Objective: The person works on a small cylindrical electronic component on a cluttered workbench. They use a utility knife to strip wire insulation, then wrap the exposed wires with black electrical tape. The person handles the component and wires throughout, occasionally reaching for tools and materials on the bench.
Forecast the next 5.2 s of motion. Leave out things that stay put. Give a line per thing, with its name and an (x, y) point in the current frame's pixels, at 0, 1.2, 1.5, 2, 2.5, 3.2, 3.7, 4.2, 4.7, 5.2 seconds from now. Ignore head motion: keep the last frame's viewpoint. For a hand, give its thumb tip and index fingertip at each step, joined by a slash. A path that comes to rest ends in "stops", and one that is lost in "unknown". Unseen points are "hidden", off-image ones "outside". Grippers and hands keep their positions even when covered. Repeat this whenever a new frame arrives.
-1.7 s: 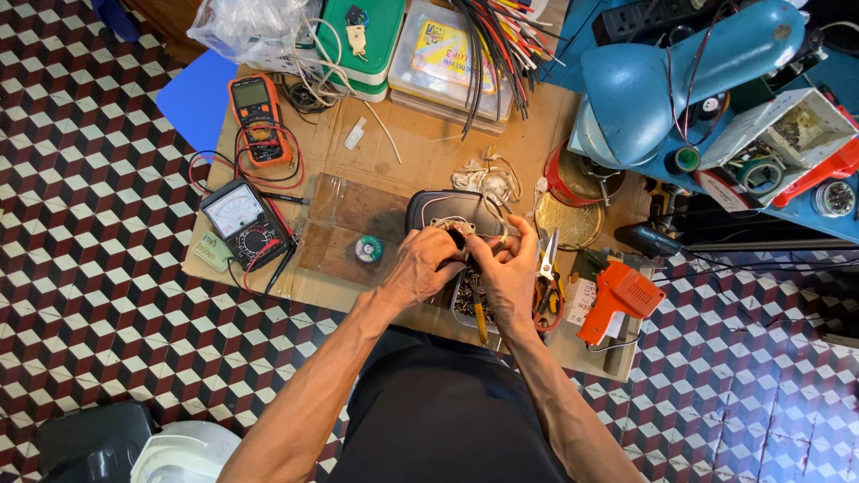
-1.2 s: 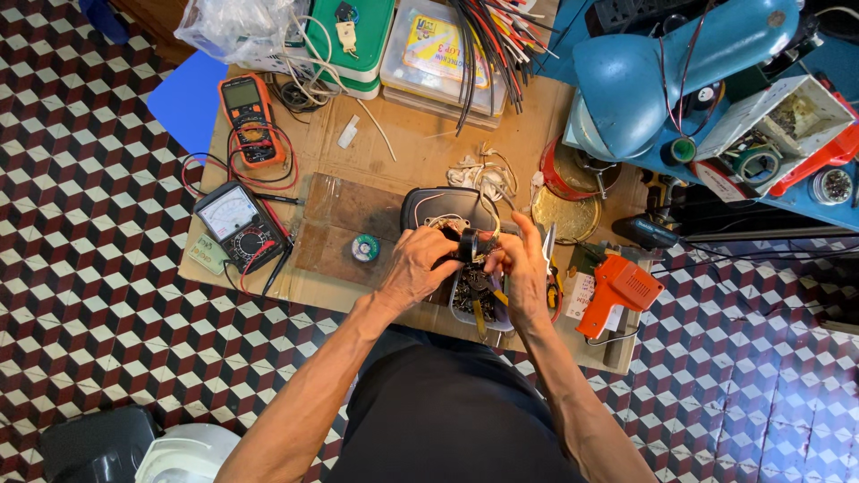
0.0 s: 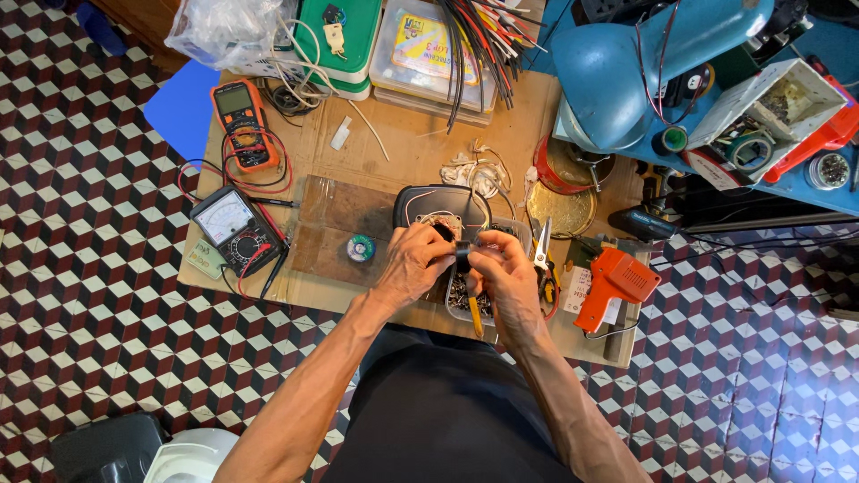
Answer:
roll of black electrical tape: (462, 258) (455, 243) (474, 267) (466, 278) (462, 239) (466, 240) (465, 239) (468, 249) (473, 265) (476, 260)
cream-colored sleeved lead cable: (483, 207) (501, 219) (512, 226) (496, 214) (498, 211) (514, 216) (515, 205) (517, 205) (506, 202) (499, 210)
left hand: (452, 262)/(458, 251) (457, 268)/(454, 255) (452, 264)/(450, 256) (454, 262)/(458, 248) (461, 269)/(450, 259) (463, 264)/(455, 228) (460, 245)/(458, 246) (465, 264)/(461, 238) (460, 254)/(459, 251) (459, 257)/(465, 245)
right hand: (476, 257)/(482, 238) (476, 269)/(469, 240) (472, 279)/(473, 259) (474, 279)/(468, 278) (486, 254)/(471, 227) (502, 249)/(492, 248) (496, 249)/(486, 242) (497, 244)/(488, 237) (489, 252)/(483, 240) (478, 273)/(479, 265)

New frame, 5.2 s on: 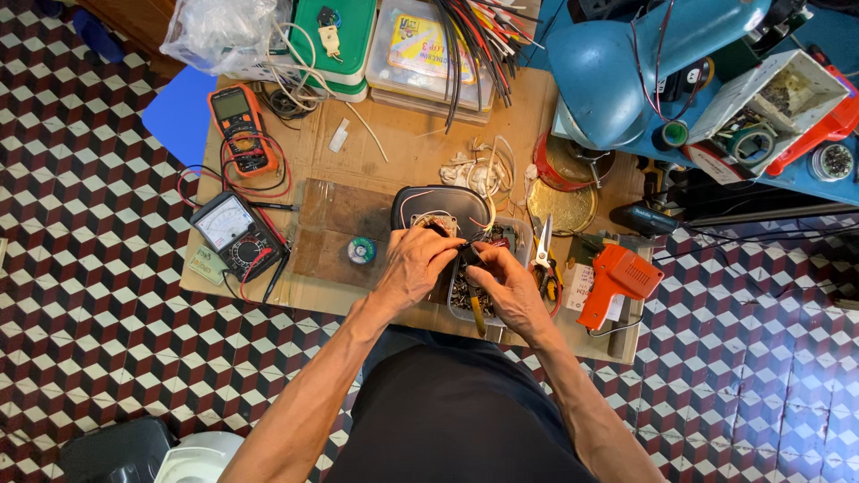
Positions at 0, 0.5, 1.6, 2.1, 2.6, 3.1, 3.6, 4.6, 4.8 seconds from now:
roll of black electrical tape: (471, 256) (480, 257) (447, 237) (461, 253) (460, 229) (466, 242) (478, 248) (461, 236) (456, 225)
cream-colored sleeved lead cable: (491, 205) (488, 203) (466, 194) (478, 207) (505, 200) (482, 200) (487, 209) (467, 190) (465, 185)
left hand: (454, 254)/(459, 242) (455, 254)/(456, 244) (452, 257)/(447, 251) (456, 273)/(452, 238) (459, 236)/(442, 212) (462, 259)/(461, 227) (459, 250)/(464, 231) (458, 256)/(455, 249) (453, 250)/(453, 245)
right hand: (473, 270)/(474, 261) (478, 268)/(479, 258) (456, 225)/(469, 230) (478, 234)/(472, 239) (491, 243)/(480, 236) (485, 239)/(474, 222) (478, 266)/(486, 239) (448, 235)/(468, 219) (479, 203)/(476, 212)

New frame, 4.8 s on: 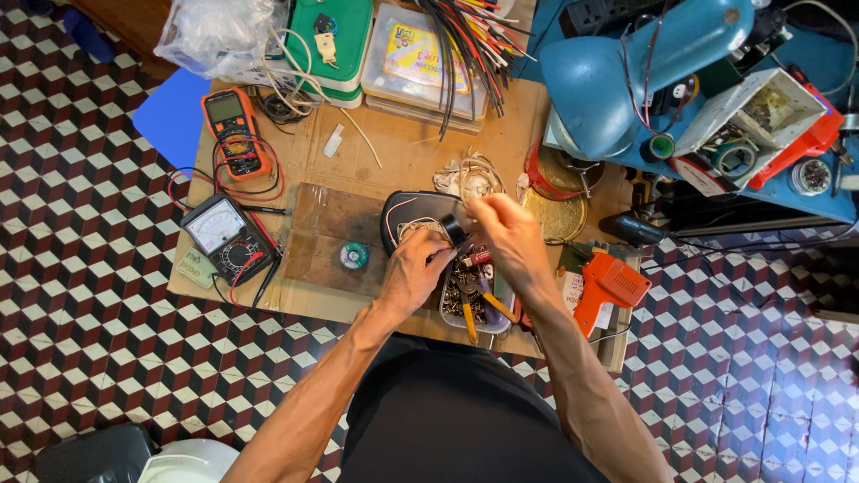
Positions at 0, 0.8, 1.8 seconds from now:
roll of black electrical tape: (454, 229) (462, 237) (467, 257)
cream-colored sleeved lead cable: (464, 189) (515, 208) (497, 208)
right hand: (477, 208)/(474, 217) (491, 244)/(480, 240) (468, 274)/(478, 261)

